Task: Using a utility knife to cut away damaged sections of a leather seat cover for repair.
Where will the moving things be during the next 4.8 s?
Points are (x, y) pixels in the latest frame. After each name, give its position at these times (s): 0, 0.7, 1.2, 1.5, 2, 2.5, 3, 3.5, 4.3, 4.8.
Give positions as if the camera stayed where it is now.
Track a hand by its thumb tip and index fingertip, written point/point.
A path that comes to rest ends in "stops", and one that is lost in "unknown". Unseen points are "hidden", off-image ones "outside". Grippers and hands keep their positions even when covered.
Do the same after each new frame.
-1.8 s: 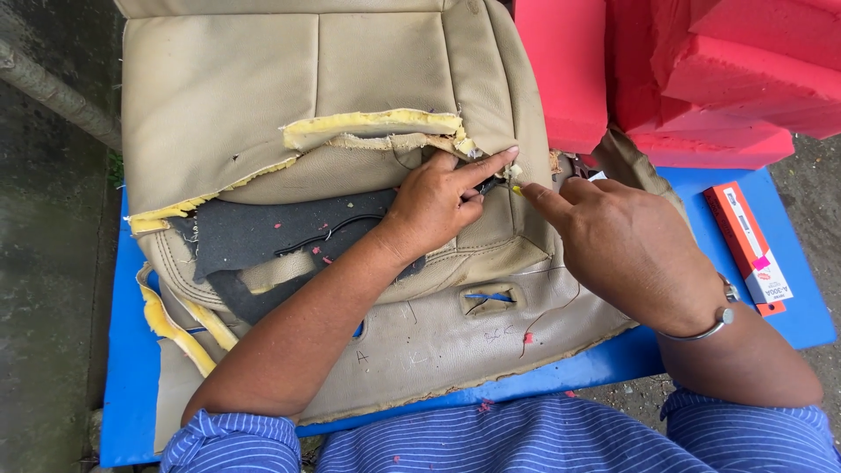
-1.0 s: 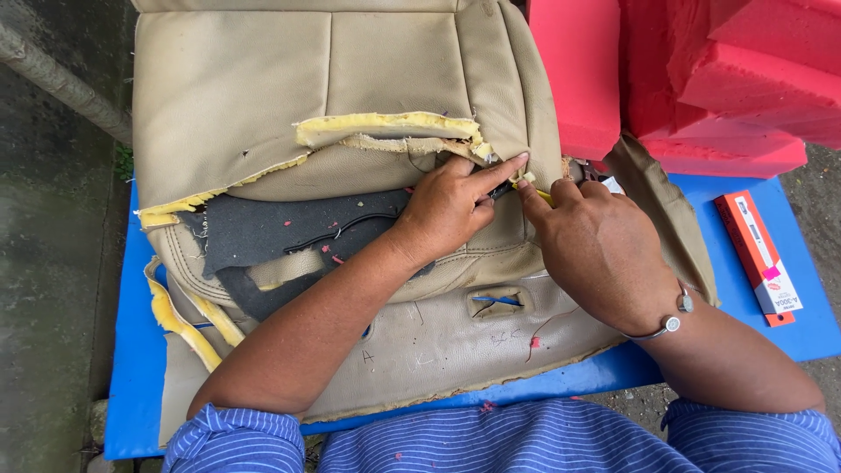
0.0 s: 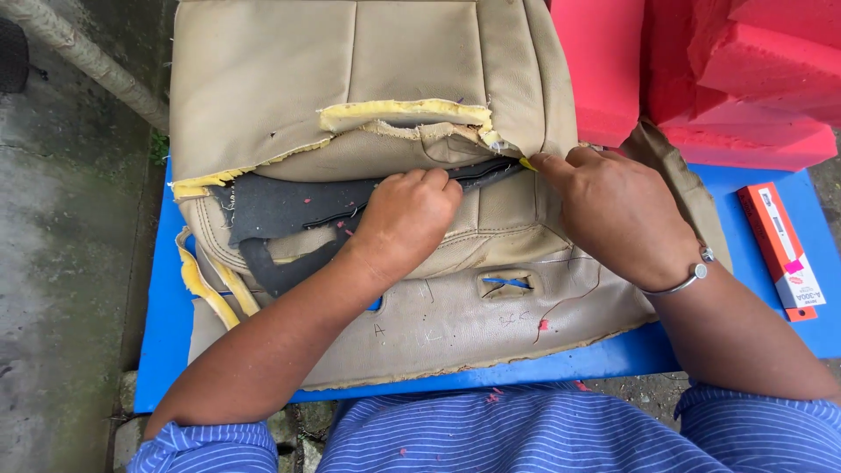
yellow utility knife: (527, 163) (542, 199) (408, 227) (613, 120) (629, 51) (534, 33) (517, 28) (612, 49) (561, 223) (568, 179)
dark grey fabric panel: (305, 213) (359, 226) (336, 228) (496, 119) (475, 68) (462, 88) (446, 87) (472, 88) (384, 74) (358, 119)
beige leather seat cover: (374, 131) (378, 139) (383, 138) (402, 174) (395, 171) (369, 149) (359, 148) (398, 231) (397, 200) (407, 242)
left hand: (437, 205)/(442, 203) (303, 215)/(299, 169) (256, 166)/(276, 149) (224, 163)/(240, 145) (383, 207)/(340, 102) (475, 261)/(481, 269) (505, 302)/(480, 268) (441, 156)/(433, 88) (317, 19)/outside (273, 121)/(263, 64)
right hand: (585, 197)/(539, 160) (548, 235)/(544, 173) (431, 232)/(425, 222) (576, 120)/(592, 119) (591, 25)/(614, 23) outside outside (555, 85)/(591, 32) (551, 233)/(561, 216) (535, 190)/(538, 128)

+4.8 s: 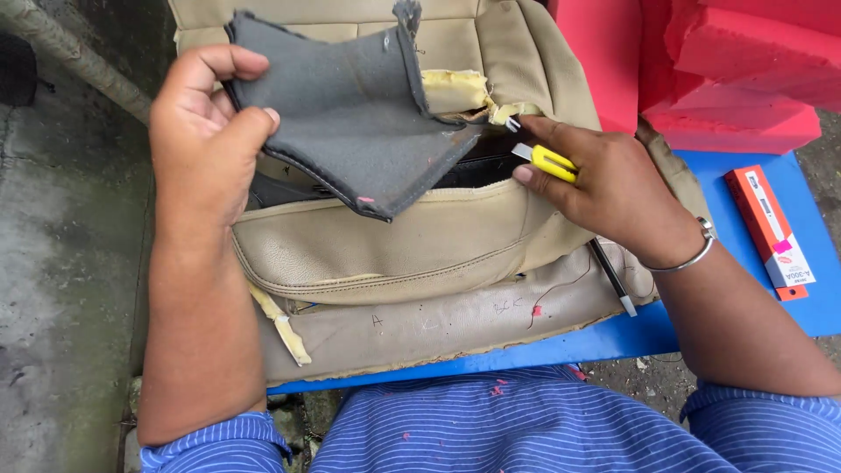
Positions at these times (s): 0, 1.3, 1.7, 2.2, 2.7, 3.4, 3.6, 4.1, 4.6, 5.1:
yellow utility knife: (552, 163) (497, 158) (476, 147) (483, 166) (486, 180) (480, 190) (483, 192) (471, 189) (497, 197) (546, 129)
dark grey fabric panel: (352, 118) (295, 169) (307, 142) (311, 173) (326, 177) (322, 173) (322, 174) (322, 172) (323, 171) (321, 161)
beige leather seat cover: (401, 230) (407, 130) (408, 94) (396, 110) stops
left hand: (269, 119)/(258, 66) (444, 204)/(422, 192) (435, 123)/(435, 134) (449, 200)/(448, 196) (438, 215)/(450, 202) (441, 210)/(449, 202) (442, 208)/(448, 204) (439, 211)/(449, 204) (438, 208)/(437, 227) (424, 193)/(439, 199)
right hand: (521, 175)/(521, 116) (484, 178)/(476, 159) (465, 165)/(464, 147) (491, 183)/(473, 148) (519, 202)/(502, 173) (534, 192)/(495, 181) (531, 193)/(500, 181) (532, 196)/(479, 176) (531, 202)/(506, 188) (558, 152)/(569, 135)

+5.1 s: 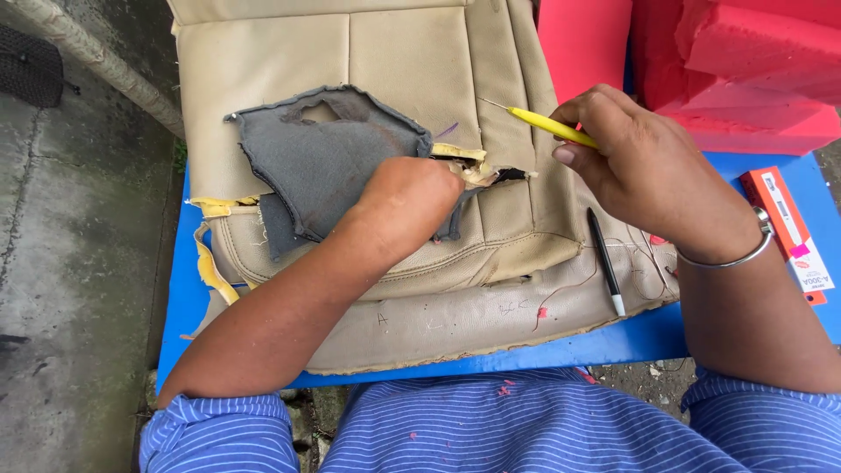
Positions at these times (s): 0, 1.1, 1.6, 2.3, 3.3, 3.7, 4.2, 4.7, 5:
yellow utility knife: (552, 126) (475, 194) (486, 192) (499, 191) (509, 189) (483, 198) (477, 189) (490, 196) (479, 192)
dark grey fabric panel: (328, 158) (316, 168) stops
left hand: (430, 191)/(445, 196) (446, 209)/(447, 175) (442, 210)/(446, 175) (437, 216)/(444, 168) stops
right hand: (564, 150)/(575, 132) (525, 221)/(491, 193) (509, 217)/(483, 192) (560, 224)/(512, 182) (566, 225)/(523, 180) (546, 232)/(499, 188) (519, 221)/(493, 195) (536, 232)/(511, 204) (524, 224)/(500, 199)

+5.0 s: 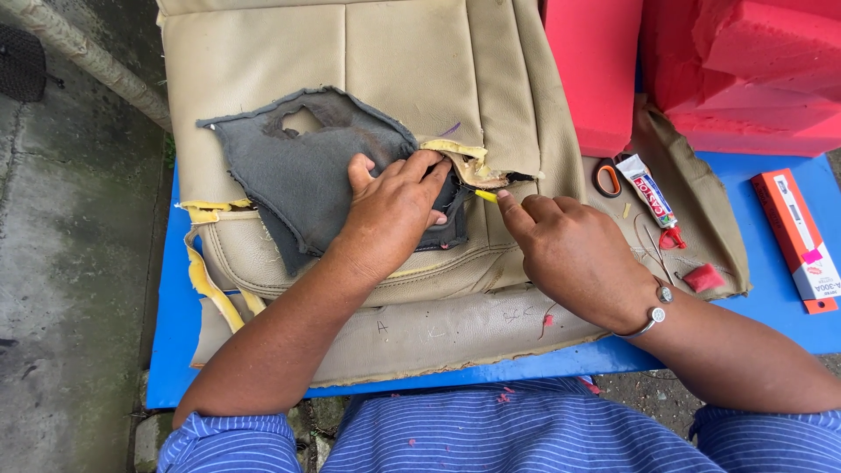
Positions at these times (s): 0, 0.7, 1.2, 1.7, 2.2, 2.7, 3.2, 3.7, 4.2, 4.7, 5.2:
yellow utility knife: (486, 196) (532, 191) (535, 186) (491, 195) (486, 191) (503, 196) (485, 194) (511, 205) (536, 197) (565, 180) (549, 178)
dark grey fabric panel: (309, 168) (308, 165) (321, 166) (320, 172) (319, 171) (319, 171) (318, 173) (317, 172) (318, 173) (321, 168) (326, 172)
left hand: (440, 221)/(446, 163) (431, 216)/(450, 161) (465, 205)/(467, 171) (464, 215)/(488, 127) (468, 216)/(488, 127) (463, 218)/(487, 126) (464, 221)/(486, 123) (463, 221)/(485, 119) (476, 208)/(467, 152) (473, 194)/(474, 155) (468, 194)/(485, 151)
right hand: (534, 230)/(508, 203) (593, 231)/(553, 188) (616, 224)/(578, 207) (554, 230)/(519, 204) (541, 231)/(503, 188) (541, 227)/(519, 205) (525, 230)/(502, 200) (544, 238)/(530, 211) (609, 222)/(559, 190) (629, 185)/(585, 164) (633, 191)/(594, 184)

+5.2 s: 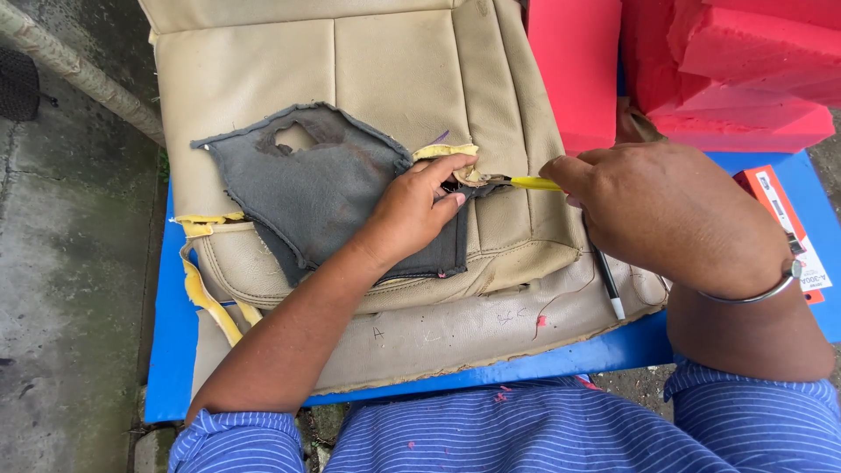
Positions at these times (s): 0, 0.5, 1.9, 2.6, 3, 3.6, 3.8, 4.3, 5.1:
yellow utility knife: (535, 184) (490, 190) (493, 192) (481, 194) (541, 178) (511, 190) (493, 193) (487, 206) (490, 207)
left hand: (458, 201)/(473, 158) (457, 203)/(469, 160) (451, 211)/(441, 107) (449, 205)/(433, 100) (465, 204)/(457, 123) (467, 213)/(456, 108) (478, 231)/(459, 115) (471, 217)/(453, 109) (465, 213)/(441, 104)
right hand: (616, 194)/(578, 188) (560, 209)/(518, 194) (556, 217)/(520, 193) (518, 218)/(497, 200) (619, 195)/(566, 170) (590, 217)/(525, 180) (549, 221)/(501, 187) (554, 250)/(495, 200) (517, 244)/(484, 205)

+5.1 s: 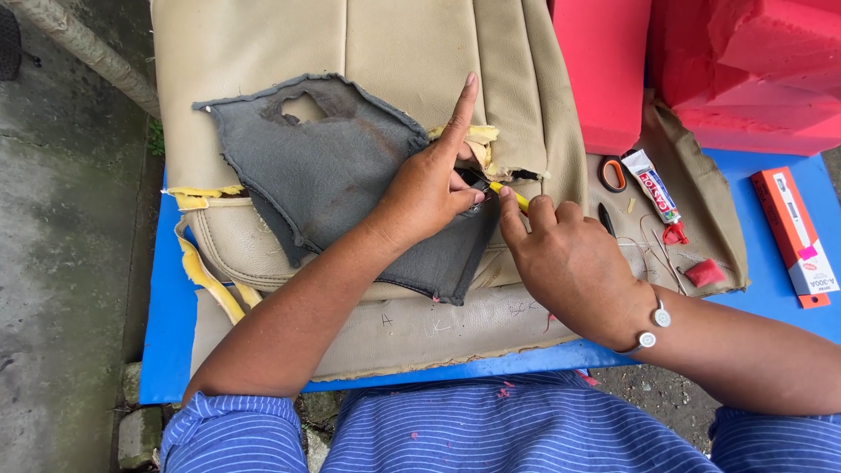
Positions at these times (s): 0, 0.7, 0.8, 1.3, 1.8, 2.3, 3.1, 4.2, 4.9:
yellow utility knife: (510, 194) (533, 205) (525, 203) (506, 195) (536, 200) (515, 186) (494, 177) (534, 177) (518, 188)
right hand: (536, 234)/(504, 192) (596, 264)/(544, 204) (584, 266)/(535, 202) (539, 242)/(511, 191) (611, 251)/(553, 196) (576, 219)/(527, 175) (506, 209)/(496, 177) (606, 225)/(547, 169) (564, 230)/(526, 184)

